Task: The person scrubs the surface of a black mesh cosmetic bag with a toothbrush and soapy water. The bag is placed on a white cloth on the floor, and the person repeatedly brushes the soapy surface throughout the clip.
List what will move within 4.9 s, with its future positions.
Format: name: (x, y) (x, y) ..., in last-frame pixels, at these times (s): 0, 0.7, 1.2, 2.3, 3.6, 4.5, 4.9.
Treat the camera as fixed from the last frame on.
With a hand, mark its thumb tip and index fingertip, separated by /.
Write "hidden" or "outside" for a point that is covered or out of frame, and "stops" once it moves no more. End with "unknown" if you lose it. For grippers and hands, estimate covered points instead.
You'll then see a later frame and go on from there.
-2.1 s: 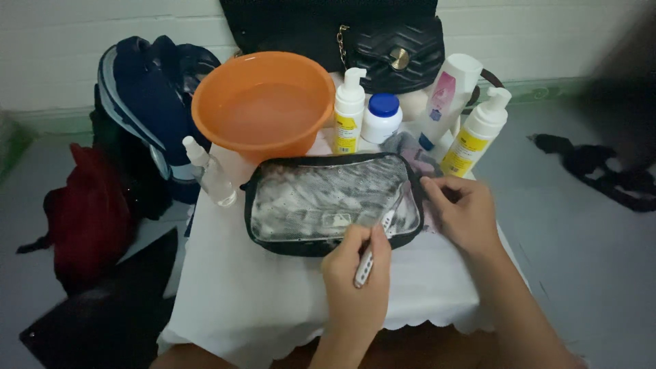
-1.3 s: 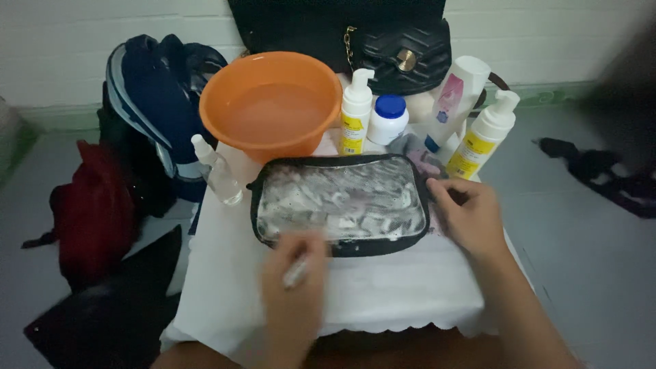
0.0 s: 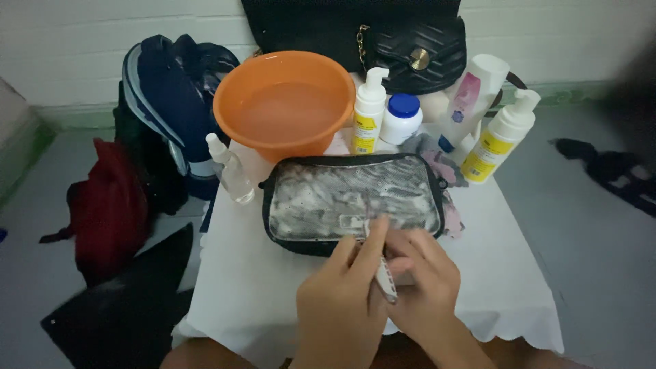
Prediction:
white and pink toothbrush: (377, 254) (467, 196) (453, 208) (454, 200) (441, 190) (476, 196) (473, 206)
left hand: (383, 277)/(381, 216) (222, 213)/(259, 212) (230, 204)/(258, 213) (239, 206)/(262, 215) stops
right hand: (378, 259)/(383, 248) (472, 177)/(447, 182) (463, 182)/(440, 197) (459, 195)/(457, 205) (448, 178)/(437, 193) (487, 183)/(475, 200) (491, 187)/(476, 199)

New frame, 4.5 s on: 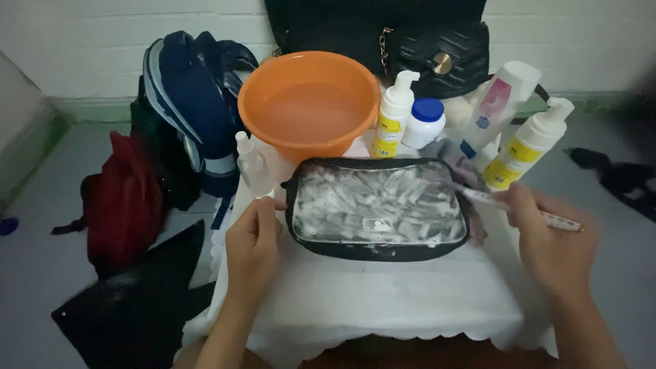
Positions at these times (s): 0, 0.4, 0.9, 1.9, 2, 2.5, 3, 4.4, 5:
white and pink toothbrush: (502, 205) (499, 216) (515, 205) (493, 201) (507, 193) (523, 214) (521, 235) (501, 275) (493, 229)
left hand: (267, 203)/(288, 215) (268, 202)/(290, 214) (268, 201)/(288, 219) (269, 200)/(288, 214) (274, 200)/(289, 216) (286, 206)/(292, 207) (286, 205)/(291, 209) (289, 206)/(292, 211) (280, 178)/(230, 139)
right hand: (515, 193)/(501, 209) (519, 197)/(502, 209) (528, 199)/(543, 239) (516, 181)/(501, 210) (526, 183)/(510, 211) (547, 201)/(523, 212) (546, 218)/(531, 242) (526, 262)/(500, 272) (526, 215)/(498, 227)

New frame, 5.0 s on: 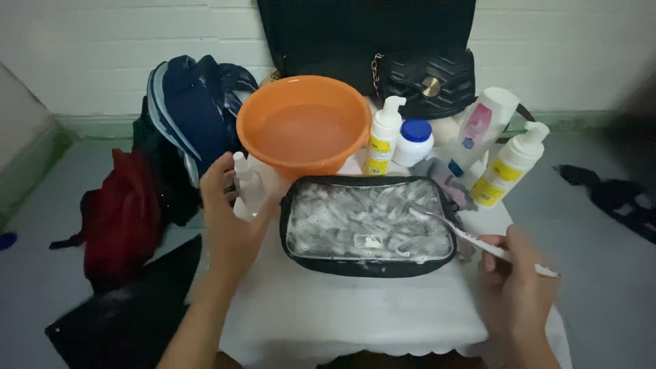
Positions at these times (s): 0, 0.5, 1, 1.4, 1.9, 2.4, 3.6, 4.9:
white and pink toothbrush: (480, 243) (482, 242) (484, 243) (479, 244) (479, 244) (482, 247) (495, 245) (497, 248)
small clear spray bottle: (249, 186) (288, 192) (329, 199) hidden hidden hidden hidden hidden
left hand: (276, 195)/(229, 159) (303, 193)/(304, 155) (326, 210)/(353, 175) (356, 222)/(393, 183) (276, 222)/(302, 179) (244, 224)/(263, 185) (273, 256)/(295, 221) (368, 190)/(394, 153)
right hand: (510, 229)/(485, 241) (516, 228)/(484, 238) (513, 228)/(487, 237) (510, 228)/(480, 240) (510, 229)/(478, 242) (510, 229)/(479, 244) (518, 246)/(496, 245) (515, 260)/(504, 242)

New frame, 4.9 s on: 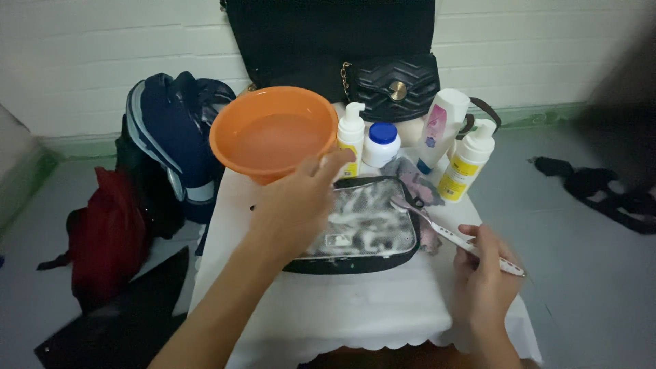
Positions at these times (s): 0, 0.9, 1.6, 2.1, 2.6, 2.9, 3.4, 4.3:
white and pink toothbrush: (455, 239) (437, 250) (396, 260) (360, 259) (333, 259) (318, 263) (288, 269) (284, 244)
left hand: (325, 191)/(347, 154) (236, 208)/(222, 193) (200, 202)/(221, 195) (185, 206)/(216, 195) (183, 205)/(219, 197) (181, 208)/(218, 195) (177, 205)/(214, 196) (173, 205)/(212, 194)
right hand: (471, 248)/(460, 233) (453, 242)/(434, 259) (408, 252)/(391, 275) (356, 250)/(351, 290) (334, 254)/(314, 273) (323, 258)/(308, 267) (299, 262)/(278, 264) (290, 235)/(273, 235)

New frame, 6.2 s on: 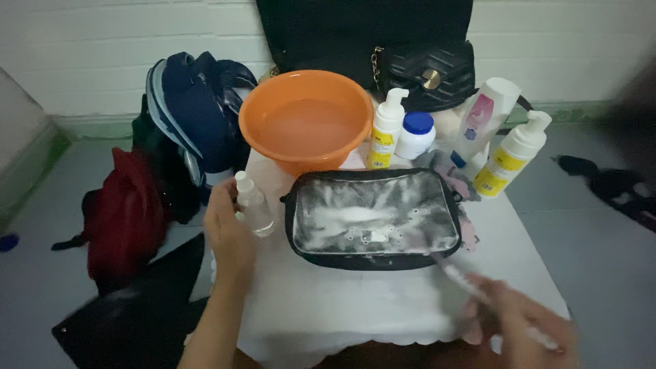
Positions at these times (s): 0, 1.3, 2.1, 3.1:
white and pink toothbrush: (476, 292) (474, 275) (459, 252) (470, 236)
left hand: (224, 189)/(249, 183) (222, 192)/(250, 191) (218, 193)/(248, 186) (180, 233)/(210, 220)
right hand: (410, 307)/(389, 276) (472, 281)/(446, 281) (476, 247)/(454, 251) (483, 230)/(467, 238)

